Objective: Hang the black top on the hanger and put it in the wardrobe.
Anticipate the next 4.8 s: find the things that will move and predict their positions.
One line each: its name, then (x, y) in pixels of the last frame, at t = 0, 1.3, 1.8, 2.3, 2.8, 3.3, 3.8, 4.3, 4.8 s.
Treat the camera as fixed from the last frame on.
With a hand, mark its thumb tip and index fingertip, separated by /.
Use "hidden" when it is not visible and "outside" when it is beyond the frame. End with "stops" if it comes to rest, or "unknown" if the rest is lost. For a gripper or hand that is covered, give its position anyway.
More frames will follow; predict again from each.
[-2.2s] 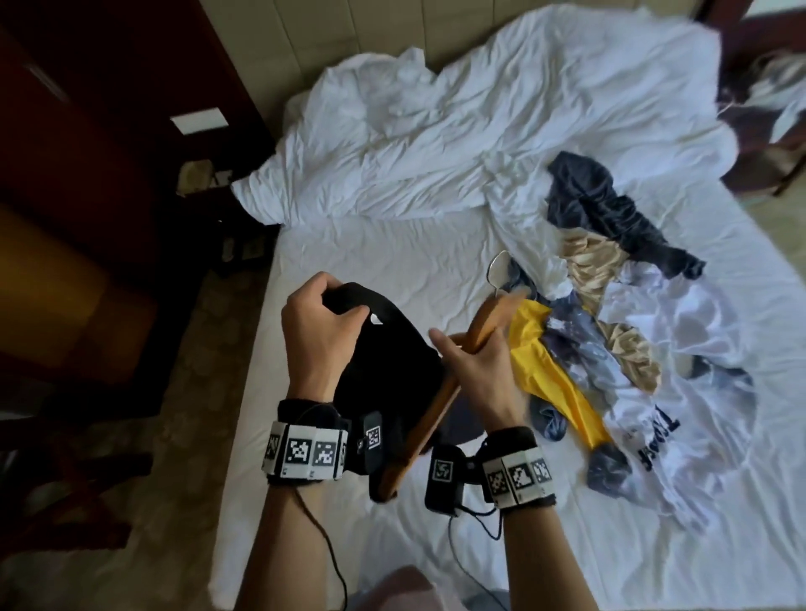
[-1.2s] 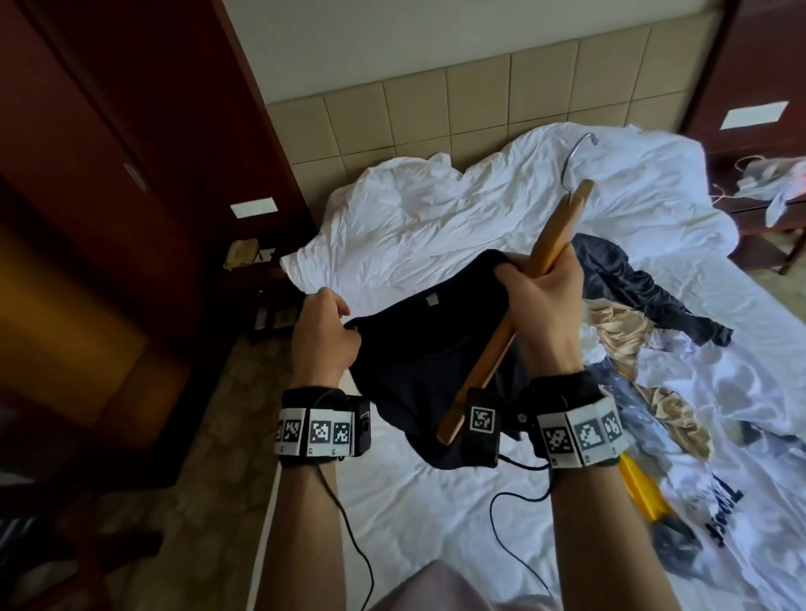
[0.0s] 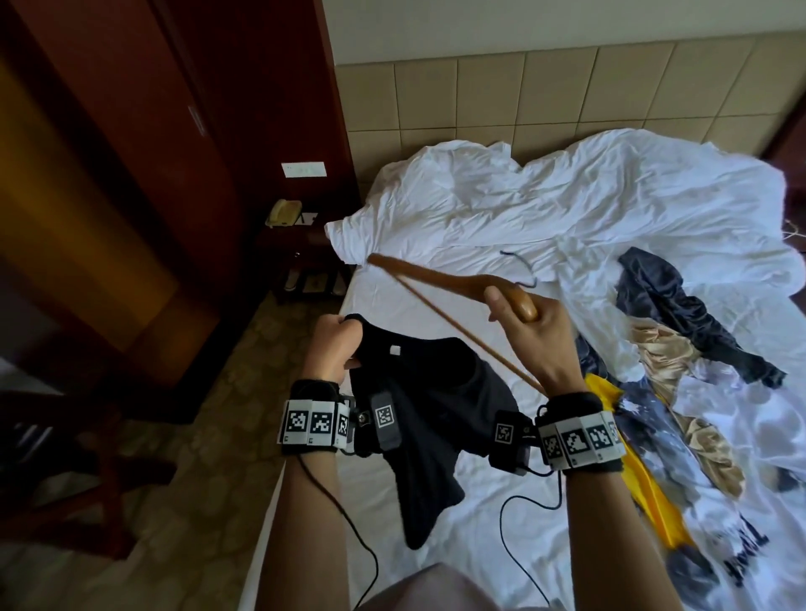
black top: (428, 403) (401, 368) (434, 365) (456, 339) (457, 338) (438, 388) (416, 402) (399, 391) (397, 381)
reddish wooden hanger: (491, 296) (459, 306) (494, 291) (508, 275) (509, 280) (440, 290) (375, 324) (352, 320) (346, 313)
left hand: (353, 326)/(365, 329) (368, 282)/(375, 268) (441, 253)/(456, 241) (433, 252)/(436, 235) (384, 237)/(374, 257) (386, 238)/(387, 298) (437, 253)/(401, 277) (312, 230)/(330, 255) (276, 234)/(309, 253)
right hand: (490, 289)/(498, 327) (459, 300)/(461, 334) (483, 278)/(475, 307) (500, 261)/(511, 302) (510, 264)/(506, 318) (477, 281)/(453, 309) (408, 322)/(392, 321) (503, 302)/(485, 306) (456, 331)/(442, 340)

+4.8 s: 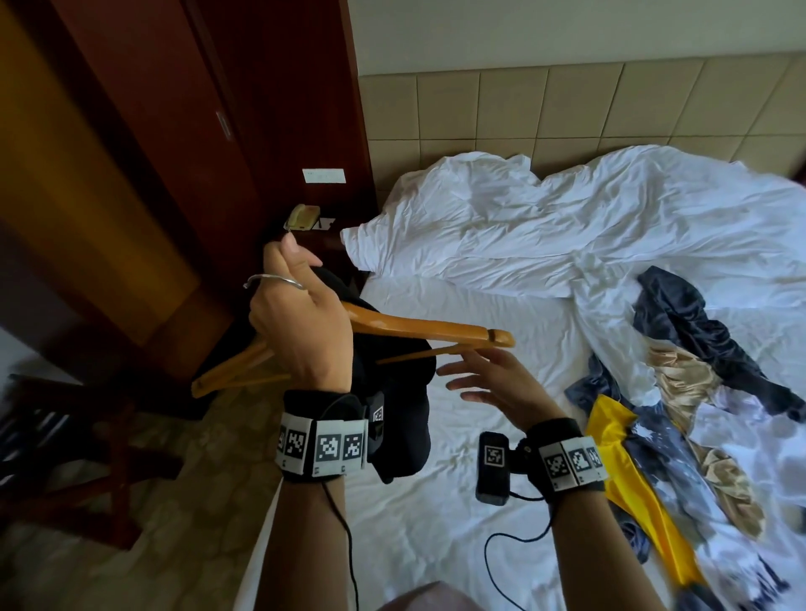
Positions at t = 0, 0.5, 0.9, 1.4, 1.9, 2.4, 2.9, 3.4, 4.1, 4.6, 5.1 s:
black top: (393, 397) (390, 400) (400, 409) (407, 410) (395, 408) (387, 409) (403, 419) (440, 423) (394, 386) (391, 413) (424, 410)
reddish wooden hanger: (346, 325) (341, 329) (322, 330) (318, 333) (307, 335) (309, 342) (335, 350) (379, 353) (324, 354) (321, 362) (378, 364)
left hand: (280, 244)/(313, 264) (265, 255)/(302, 274) (243, 260)/(282, 279) (236, 268)/(275, 285) (216, 275)/(258, 293) (237, 275)/(268, 294) (310, 263)/(324, 284) (408, 273)/(418, 282) (299, 278)/(330, 298) (313, 280)/(340, 304) (394, 278)/(410, 313)
right hand: (460, 346)/(446, 355) (426, 376)/(416, 369) (461, 348)/(476, 360) (500, 364)/(501, 361) (491, 332)/(479, 343) (461, 352)/(464, 350) (421, 350)/(417, 353) (455, 289)/(410, 295) (452, 349)/(446, 348) (396, 364)/(402, 330) (426, 381)/(427, 373)

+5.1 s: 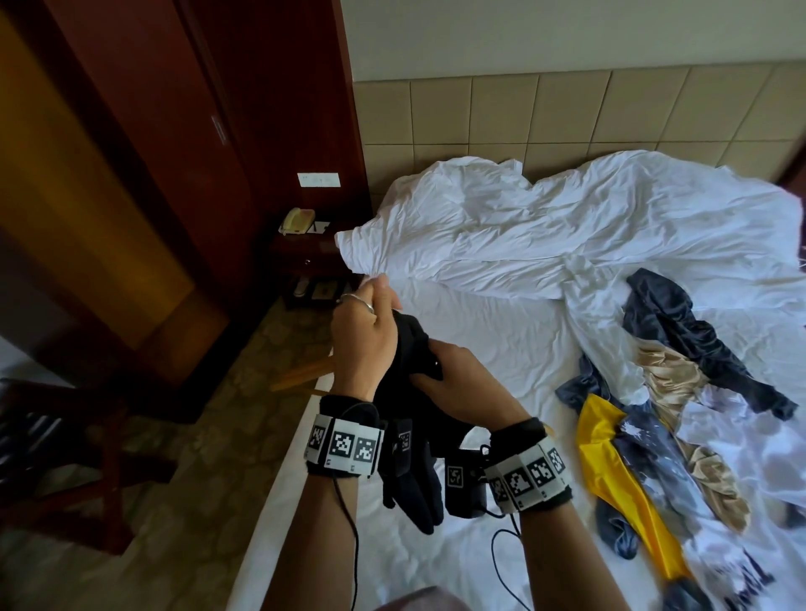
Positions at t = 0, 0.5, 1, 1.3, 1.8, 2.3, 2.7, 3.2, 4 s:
black top: (411, 403) (420, 408) (412, 414) (421, 389) (408, 388) (425, 395) (418, 392) (397, 395) (374, 385)
reddish wooden hanger: (365, 359) (396, 358) (411, 351) (437, 308) (430, 311) (448, 306) (433, 301) (384, 305) (307, 295)
left hand: (380, 276)/(397, 309) (403, 285)/(413, 312) (429, 292)/(416, 296) (391, 284)/(381, 289) (355, 281)/(363, 299) (432, 282)/(419, 308) (419, 267)/(400, 304) (338, 263)/(351, 309) (230, 269)/(272, 308)
right hand: (413, 376)/(413, 368) (417, 359)/(426, 322) (423, 364)/(418, 346) (451, 343)/(444, 322) (455, 342)/(446, 320) (450, 344)/(455, 327) (440, 337)/(439, 323) (423, 348)/(414, 319) (505, 342)/(493, 332)

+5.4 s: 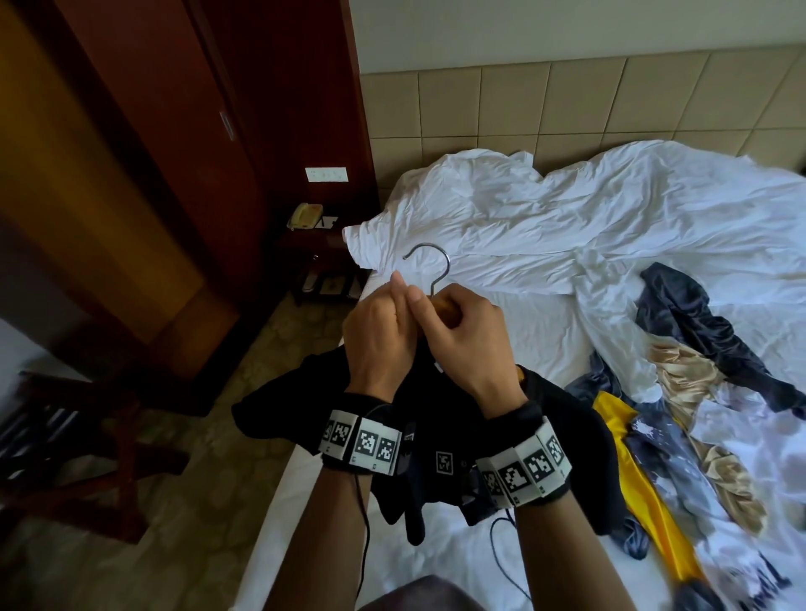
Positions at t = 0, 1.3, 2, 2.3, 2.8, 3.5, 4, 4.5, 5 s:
black top: (431, 422) (415, 415) (438, 426) (449, 426) (422, 414) (432, 423) (458, 419) (445, 418) (411, 408)
reddish wooden hanger: (441, 310) (507, 313) (496, 321) (458, 318) (379, 301) (426, 308) (482, 308) (472, 304) (442, 287)
left hand: (398, 275)/(410, 317) (253, 308)/(282, 349) (349, 301)/(362, 342) (426, 283)/(435, 326) (313, 269)/(347, 312) (385, 276)/(407, 321) (406, 305)/(403, 354) (384, 317)/(372, 347) (377, 301)/(373, 292)
right hand: (412, 287)/(438, 327) (530, 272)/(522, 318) (514, 277)/(510, 322) (462, 282)/(465, 313) (490, 312)/(528, 360) (445, 283)/(433, 309) (505, 275)/(484, 302) (494, 270)/(478, 303) (461, 250)/(458, 280)

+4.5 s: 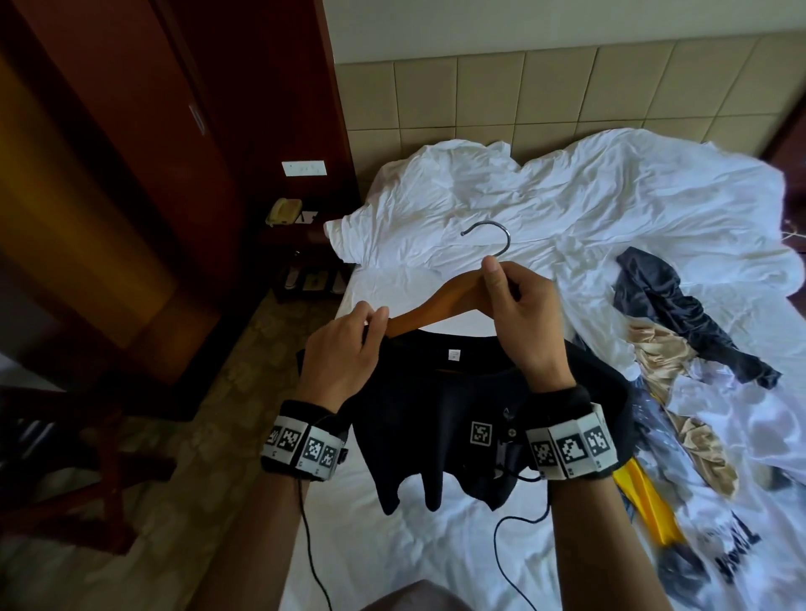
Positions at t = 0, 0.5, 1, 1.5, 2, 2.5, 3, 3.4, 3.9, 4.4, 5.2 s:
black top: (447, 403) (421, 399) (418, 454) (306, 585) outside hidden hidden hidden hidden hidden hidden
reddish wooden hanger: (469, 292) (437, 276) (391, 314) (238, 403) outside hidden hidden hidden hidden hidden hidden
left hand: (382, 309)/(370, 338) (374, 293)/(369, 284) (427, 405)/(422, 404) (314, 525)/(294, 504) outside unknown
right hand: (489, 258)/(474, 291) (456, 240)/(454, 270) (407, 270)/(391, 274) (247, 336)/(235, 361) outside unknown

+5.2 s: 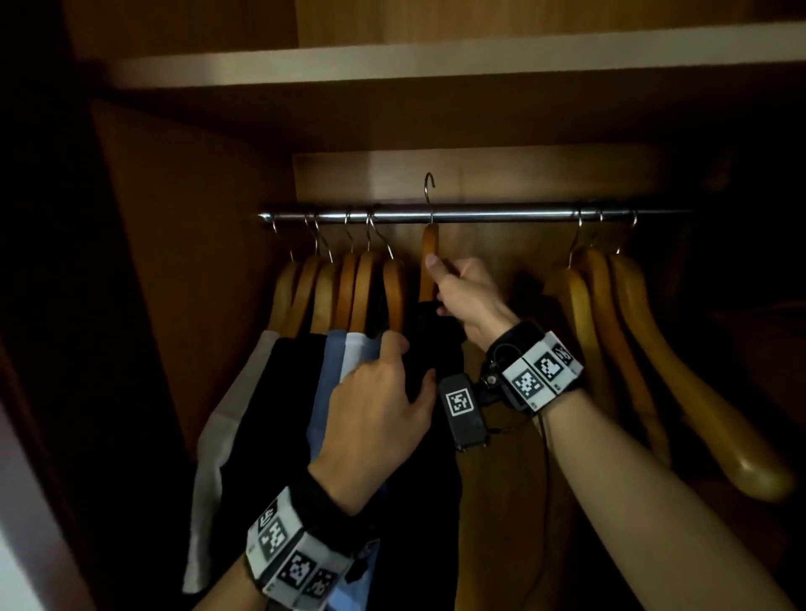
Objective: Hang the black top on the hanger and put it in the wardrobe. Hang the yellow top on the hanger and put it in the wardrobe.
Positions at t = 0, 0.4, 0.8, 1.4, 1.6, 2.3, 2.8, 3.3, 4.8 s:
black top: (426, 479) (420, 487) (415, 506) (431, 435) (431, 435) (431, 435) (431, 435) (431, 435) hidden
reddish wooden hanger: (429, 258) (410, 276) (411, 280) (414, 284) (414, 284) (414, 284) (414, 284) (414, 284) hidden
light wooden hanger: (576, 305) (576, 305) (576, 305) (576, 305) (584, 337) (563, 335) (576, 294) (616, 364) hidden
left hand: (436, 367)/(412, 350) (430, 379)/(410, 344) (433, 382)/(427, 343) (602, 431)/(573, 429) (633, 439)/(604, 444) (604, 447)/(582, 444) (612, 483)/(587, 454) (544, 411)/(526, 391) unknown
right hand: (430, 250)/(436, 262) (414, 271)/(424, 285) (418, 281)/(429, 284) (585, 309)/(572, 299) (590, 331)/(582, 320) (561, 329)/(584, 312) (560, 323)/(560, 304) (602, 399)/(621, 440) unknown

